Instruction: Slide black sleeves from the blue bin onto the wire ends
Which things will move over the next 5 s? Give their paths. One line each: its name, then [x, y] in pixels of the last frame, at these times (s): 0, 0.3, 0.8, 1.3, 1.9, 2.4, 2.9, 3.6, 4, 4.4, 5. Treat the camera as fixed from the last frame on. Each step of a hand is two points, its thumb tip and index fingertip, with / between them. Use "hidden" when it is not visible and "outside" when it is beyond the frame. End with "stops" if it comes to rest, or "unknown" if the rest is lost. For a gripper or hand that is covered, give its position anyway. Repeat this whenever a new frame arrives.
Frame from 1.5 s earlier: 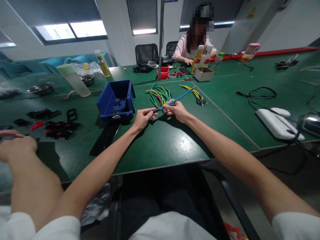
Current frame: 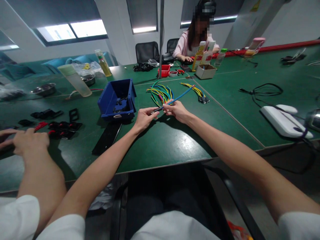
right hand: [162, 106]/[165, 106] [163, 104]/[165, 106] [164, 102]/[167, 104] [164, 100]/[166, 104] [165, 100]/[166, 104] [166, 100]/[166, 104] [165, 100]/[165, 105] [165, 100]/[166, 105] [165, 100]/[167, 105] [166, 98]/[167, 104] [167, 96]/[169, 102]

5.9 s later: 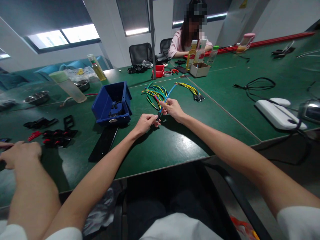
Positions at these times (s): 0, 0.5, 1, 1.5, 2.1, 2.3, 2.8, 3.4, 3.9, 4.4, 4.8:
blue wire: [167, 97] [164, 96] [168, 94] [171, 89] [186, 82] [188, 80] [203, 70] [197, 83] [195, 86] stops
black sleeve: [159, 115] [159, 114] [160, 114] [164, 113] [181, 105] [186, 106] hidden hidden hidden hidden hidden
left hand: [160, 115]/[160, 122] [159, 115]/[160, 122] [159, 116]/[160, 123] [146, 110]/[149, 113] [117, 105]/[118, 103] [121, 109]/[123, 110] stops
right hand: [159, 101]/[163, 106] [157, 105]/[160, 106] [160, 101]/[164, 97] [164, 99]/[168, 93] [180, 93]/[184, 89] [185, 94]/[188, 90] [198, 84]/[203, 80] [199, 91]/[201, 88] [197, 94]/[200, 90] stops

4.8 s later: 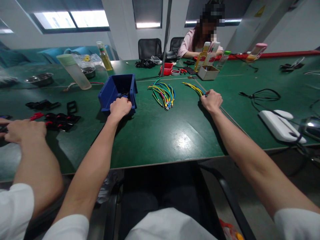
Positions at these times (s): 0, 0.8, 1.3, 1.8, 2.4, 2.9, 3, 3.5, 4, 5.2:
black sleeve: hidden hidden hidden hidden [119, 93] [142, 105] [145, 107] [152, 112] stops
left hand: [128, 103]/[128, 103] [128, 101]/[126, 103] [127, 102]/[128, 103] [123, 94]/[123, 95] [122, 94]/[121, 92] [144, 101]/[141, 109] [148, 103]/[144, 111] [157, 112]/[154, 114] [152, 113]/[155, 112] [152, 113]/[154, 114]
right hand: [204, 96]/[207, 95] [204, 96]/[206, 94] [203, 96]/[206, 94] [205, 94]/[207, 92] [204, 91]/[203, 90] [201, 93]/[201, 92] [199, 95]/[199, 93] [180, 100]/[181, 100] [169, 97]/[174, 100] [174, 95]/[174, 100]

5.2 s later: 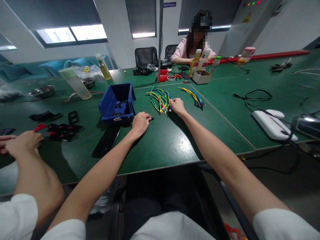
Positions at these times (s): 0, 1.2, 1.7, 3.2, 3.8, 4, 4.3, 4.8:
blue wire: [170, 97] [173, 102] [174, 101] [178, 105] [179, 103] [180, 103] stops
left hand: [150, 118]/[152, 119] [157, 119]/[156, 118] stops
right hand: [170, 100]/[170, 105] [164, 107]/[169, 108] [163, 109]/[168, 108] stops

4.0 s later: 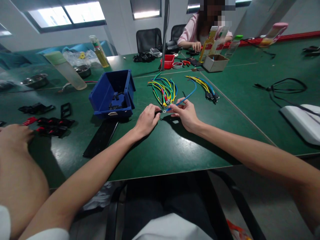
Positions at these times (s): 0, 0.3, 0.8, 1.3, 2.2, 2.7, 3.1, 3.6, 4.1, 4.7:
right hand: [170, 104]/[177, 103] [170, 105]/[177, 103] [169, 105]/[176, 104] [168, 106]/[176, 105] [168, 107]/[175, 106] [168, 107]/[174, 106] [167, 108]/[174, 106] [166, 109]/[173, 107] [166, 110]/[172, 108] [165, 111]/[171, 110]

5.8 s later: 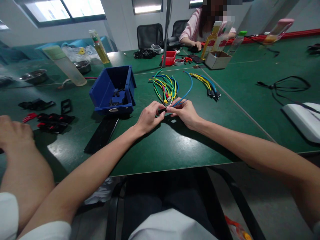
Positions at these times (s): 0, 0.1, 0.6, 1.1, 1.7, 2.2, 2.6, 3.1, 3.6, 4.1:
blue wire: [189, 91] [189, 91] [191, 91] [189, 90] [188, 91] [187, 91] [190, 92] [191, 93] [196, 84] [197, 82]
left hand: [164, 113]/[165, 110] [164, 113]/[164, 109] [163, 112]/[164, 108] [162, 112]/[164, 108] [162, 112]/[164, 108] [162, 113]/[164, 109] [163, 114]/[165, 110] [164, 115]/[162, 115] [170, 117]/[171, 121] [170, 116]/[170, 120]

